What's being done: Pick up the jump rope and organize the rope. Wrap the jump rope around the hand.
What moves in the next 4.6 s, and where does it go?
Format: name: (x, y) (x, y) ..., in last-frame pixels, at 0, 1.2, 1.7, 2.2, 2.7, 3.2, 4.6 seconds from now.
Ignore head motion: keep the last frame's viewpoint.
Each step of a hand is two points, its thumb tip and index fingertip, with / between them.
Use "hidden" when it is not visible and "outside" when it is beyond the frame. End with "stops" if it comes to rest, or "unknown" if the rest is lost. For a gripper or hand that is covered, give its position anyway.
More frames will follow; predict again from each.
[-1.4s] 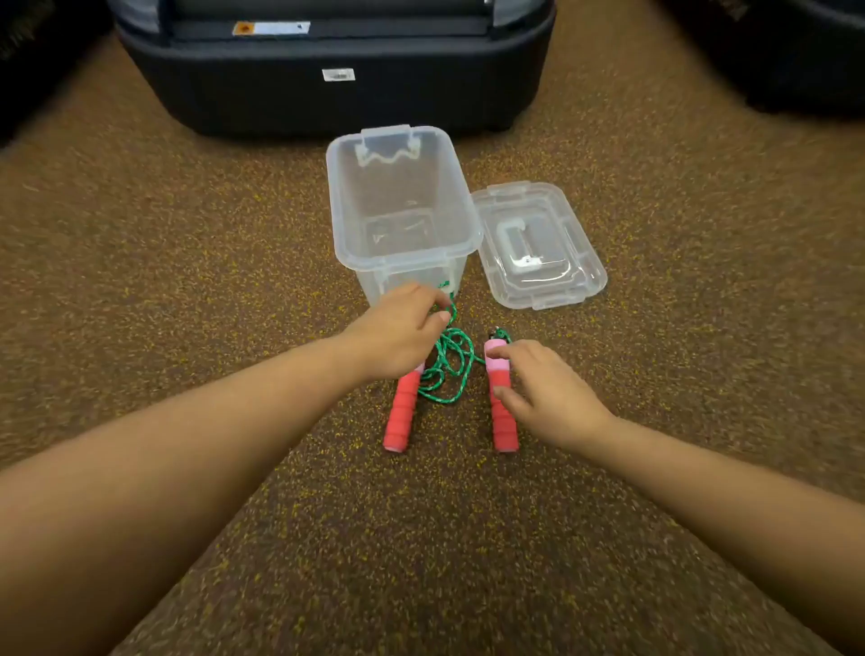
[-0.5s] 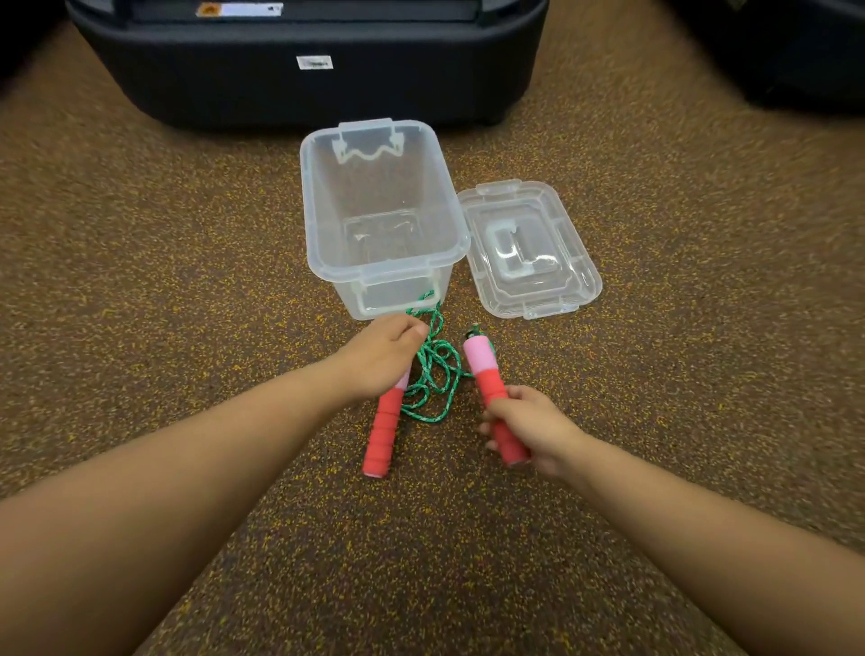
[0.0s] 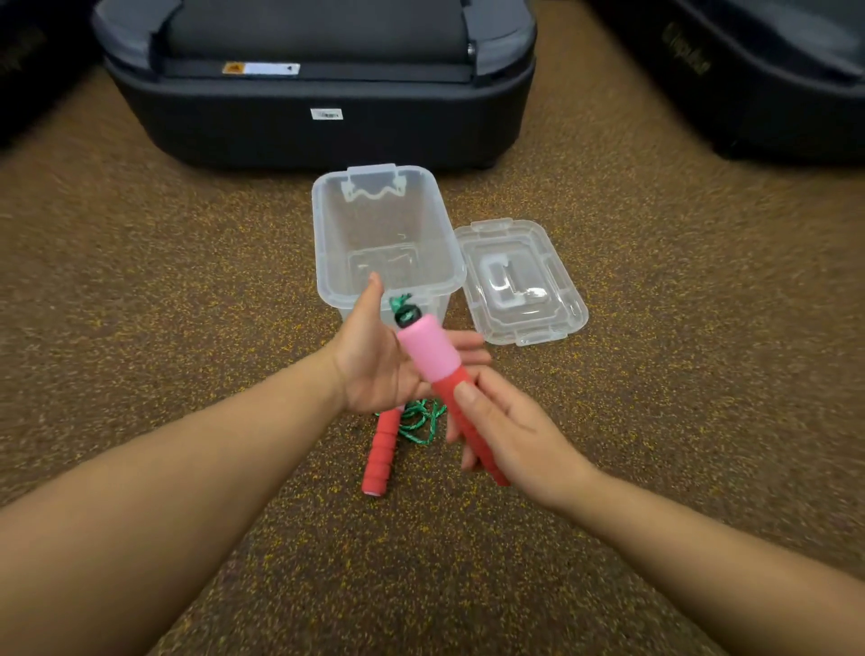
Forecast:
green jump rope with red and pink handles: (430, 385) (421, 408) (413, 379) (411, 411) (411, 422) (416, 375) (407, 359)
left hand: (383, 273)/(481, 352) (480, 313)/(527, 354) (404, 255)/(463, 268) (446, 285)/(486, 373) (488, 325)/(512, 383) (424, 244)/(475, 265) (404, 233)/(460, 276)
right hand: (453, 386)/(440, 395) (468, 385)/(456, 337) (461, 389)/(463, 405) (457, 331)/(466, 339) (464, 307)/(470, 340) (451, 371)/(456, 391) (437, 361)/(435, 397)

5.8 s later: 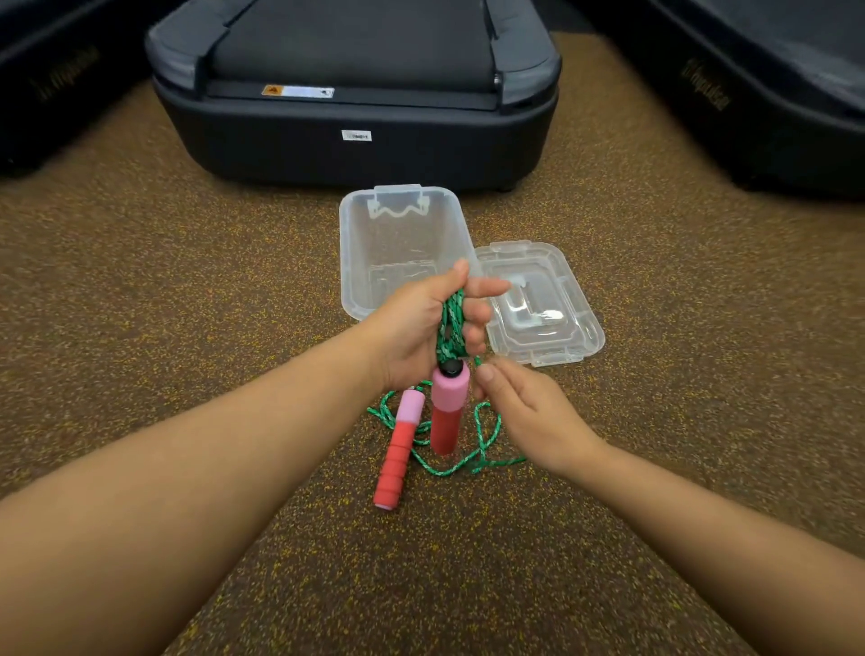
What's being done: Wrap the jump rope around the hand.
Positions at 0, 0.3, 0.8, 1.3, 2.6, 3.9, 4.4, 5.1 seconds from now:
green jump rope with red and pink handles: (449, 379) (436, 375) (422, 363) (409, 373) (425, 355) (407, 344) (423, 340) (428, 338)
left hand: (469, 262)/(510, 288) (460, 258)/(501, 286) (481, 276)/(498, 338) (476, 317)/(478, 344) (417, 227)/(475, 283) (427, 219)/(433, 250) (445, 214)/(451, 244) (418, 224)/(465, 264)
right hand: (478, 368)/(479, 401) (462, 377)/(467, 405) (494, 336)/(502, 353) (534, 315)/(518, 308) (462, 352)/(459, 386) (531, 329)/(510, 354) (589, 267)/(574, 314) (449, 360)/(453, 367)

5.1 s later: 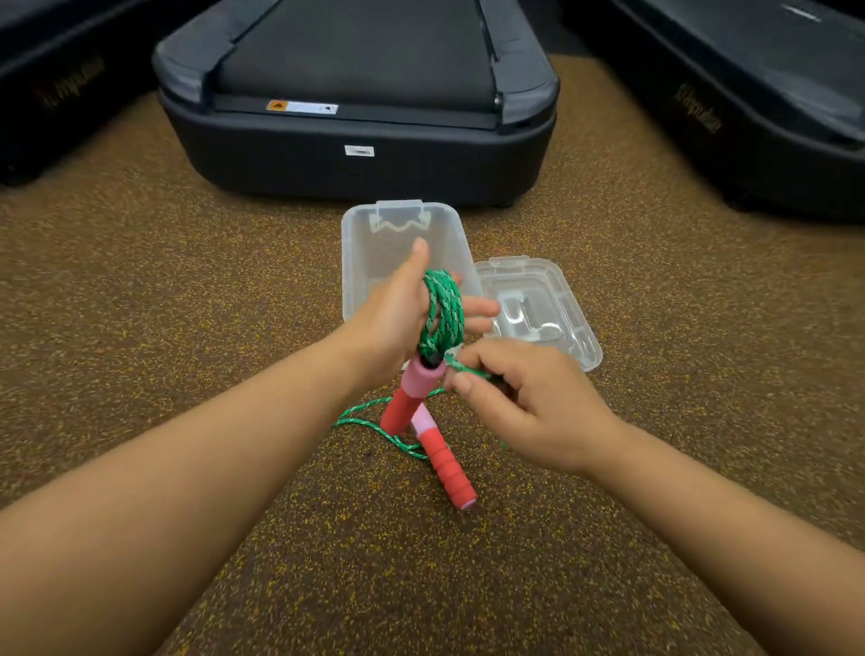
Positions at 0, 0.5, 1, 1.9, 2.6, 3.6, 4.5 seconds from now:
green jump rope with red and pink handles: (431, 354) (437, 371) (431, 383) (413, 358) (420, 330) (437, 374) (415, 342)
left hand: (423, 243)/(467, 282) (471, 266)/(492, 391) (503, 333)/(520, 370) (465, 278)/(471, 303) (420, 236)/(456, 238) (511, 302)/(510, 412) (400, 229)/(466, 281)
right hand: (453, 378)/(456, 385) (495, 321)/(503, 331) (518, 336)/(512, 332) (555, 328)/(533, 340) (490, 374)/(484, 401) (525, 295)/(525, 335) (456, 396)/(441, 425)

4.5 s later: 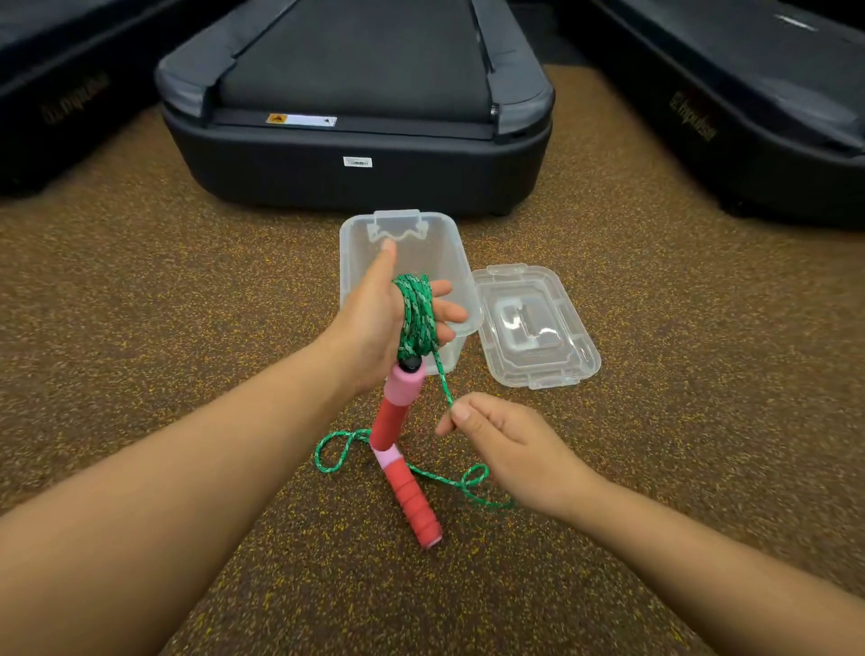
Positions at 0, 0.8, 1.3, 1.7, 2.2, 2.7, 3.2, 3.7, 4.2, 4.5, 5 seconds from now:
green jump rope with red and pink handles: (411, 352) (435, 382) (423, 369) (402, 346) (401, 329) (432, 352) (432, 376) (408, 335) (423, 343) (436, 348) (447, 349)
left hand: (395, 241)/(462, 291) (459, 281)/(489, 387) (463, 259)/(465, 314) (404, 236)/(415, 279) (388, 239)/(438, 264) (445, 266)/(473, 365) (476, 291)/(476, 346) (403, 228)/(435, 260) (412, 245)/(461, 298) (445, 271)/(463, 367) (466, 274)/(451, 336)
right hand: (452, 406)/(437, 435) (501, 293)/(503, 337) (516, 332)/(496, 362) (576, 332)/(555, 357) (467, 402)/(464, 410) (476, 323)/(464, 350) (506, 307)/(498, 333) (478, 369)/(466, 389) (417, 401)/(439, 419) (454, 335)/(452, 363) (505, 301)/(501, 345)

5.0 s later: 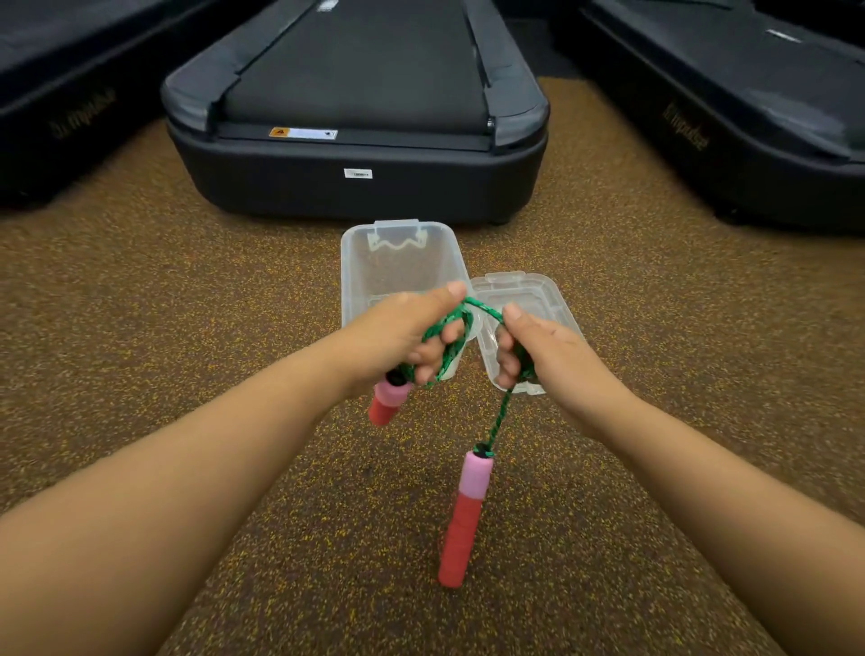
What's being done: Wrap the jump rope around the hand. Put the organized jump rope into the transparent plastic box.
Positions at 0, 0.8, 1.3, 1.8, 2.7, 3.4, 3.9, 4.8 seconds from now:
green jump rope with red and pink handles: (446, 354) (406, 329) (421, 327) (457, 345) (458, 400) (468, 370) (472, 355) (465, 358)
left hand: (463, 282)/(449, 341) (386, 227)/(399, 272) (404, 244)/(441, 281) (473, 272)/(457, 372) (496, 361)/(472, 375) (472, 341)/(475, 332) (467, 314)/(482, 305) (461, 318)/(470, 308)
right hand: (501, 308)/(499, 350) (511, 343)/(497, 379) (428, 388)/(427, 404) (480, 328)/(483, 340) (475, 372)/(450, 360) (483, 343)/(471, 340) (487, 328)/(475, 308) (471, 316)/(476, 284)

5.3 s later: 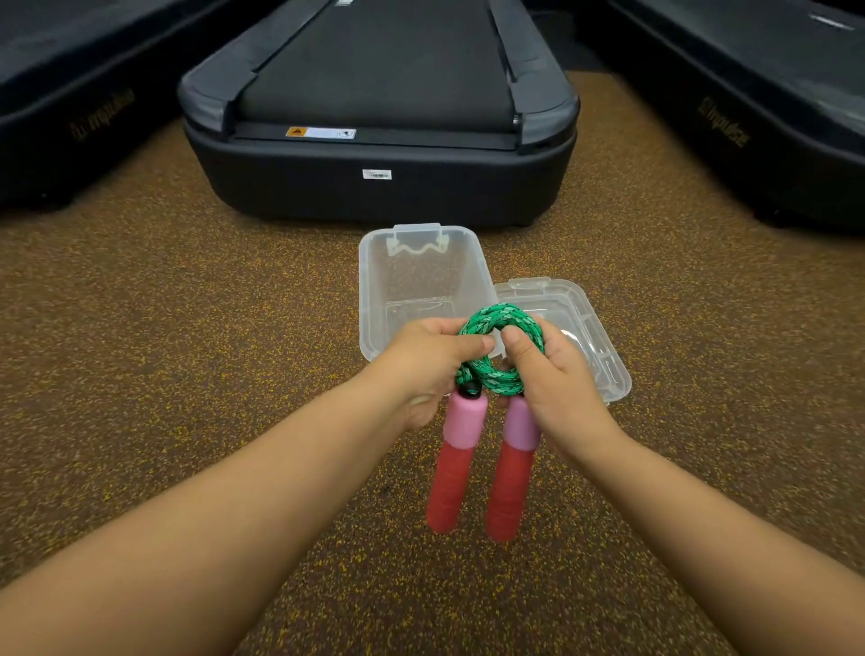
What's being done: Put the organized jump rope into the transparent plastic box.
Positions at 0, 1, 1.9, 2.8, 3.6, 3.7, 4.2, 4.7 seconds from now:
green jump rope with red and pink handles: (496, 387) (490, 372) (491, 377) (535, 354) (542, 418) (535, 414) (484, 319) (440, 366)
transparent plastic box: (426, 296) (426, 296) (426, 296) (425, 305) (428, 401) stops
left hand: (491, 349)/(494, 336) (489, 321)/(506, 311) (491, 331)/(511, 323) (444, 365)/(450, 346) (451, 496)/(467, 465) (461, 521)/(471, 448) (504, 396)/(508, 367) (466, 406)/(459, 389)
right hand: (504, 331)/(489, 323) (462, 341)/(464, 348) (457, 354)/(464, 360) (504, 334)/(515, 339) (508, 416)/(511, 415) (501, 411)/(508, 410) (454, 269)/(459, 280) (413, 325)/(423, 338)

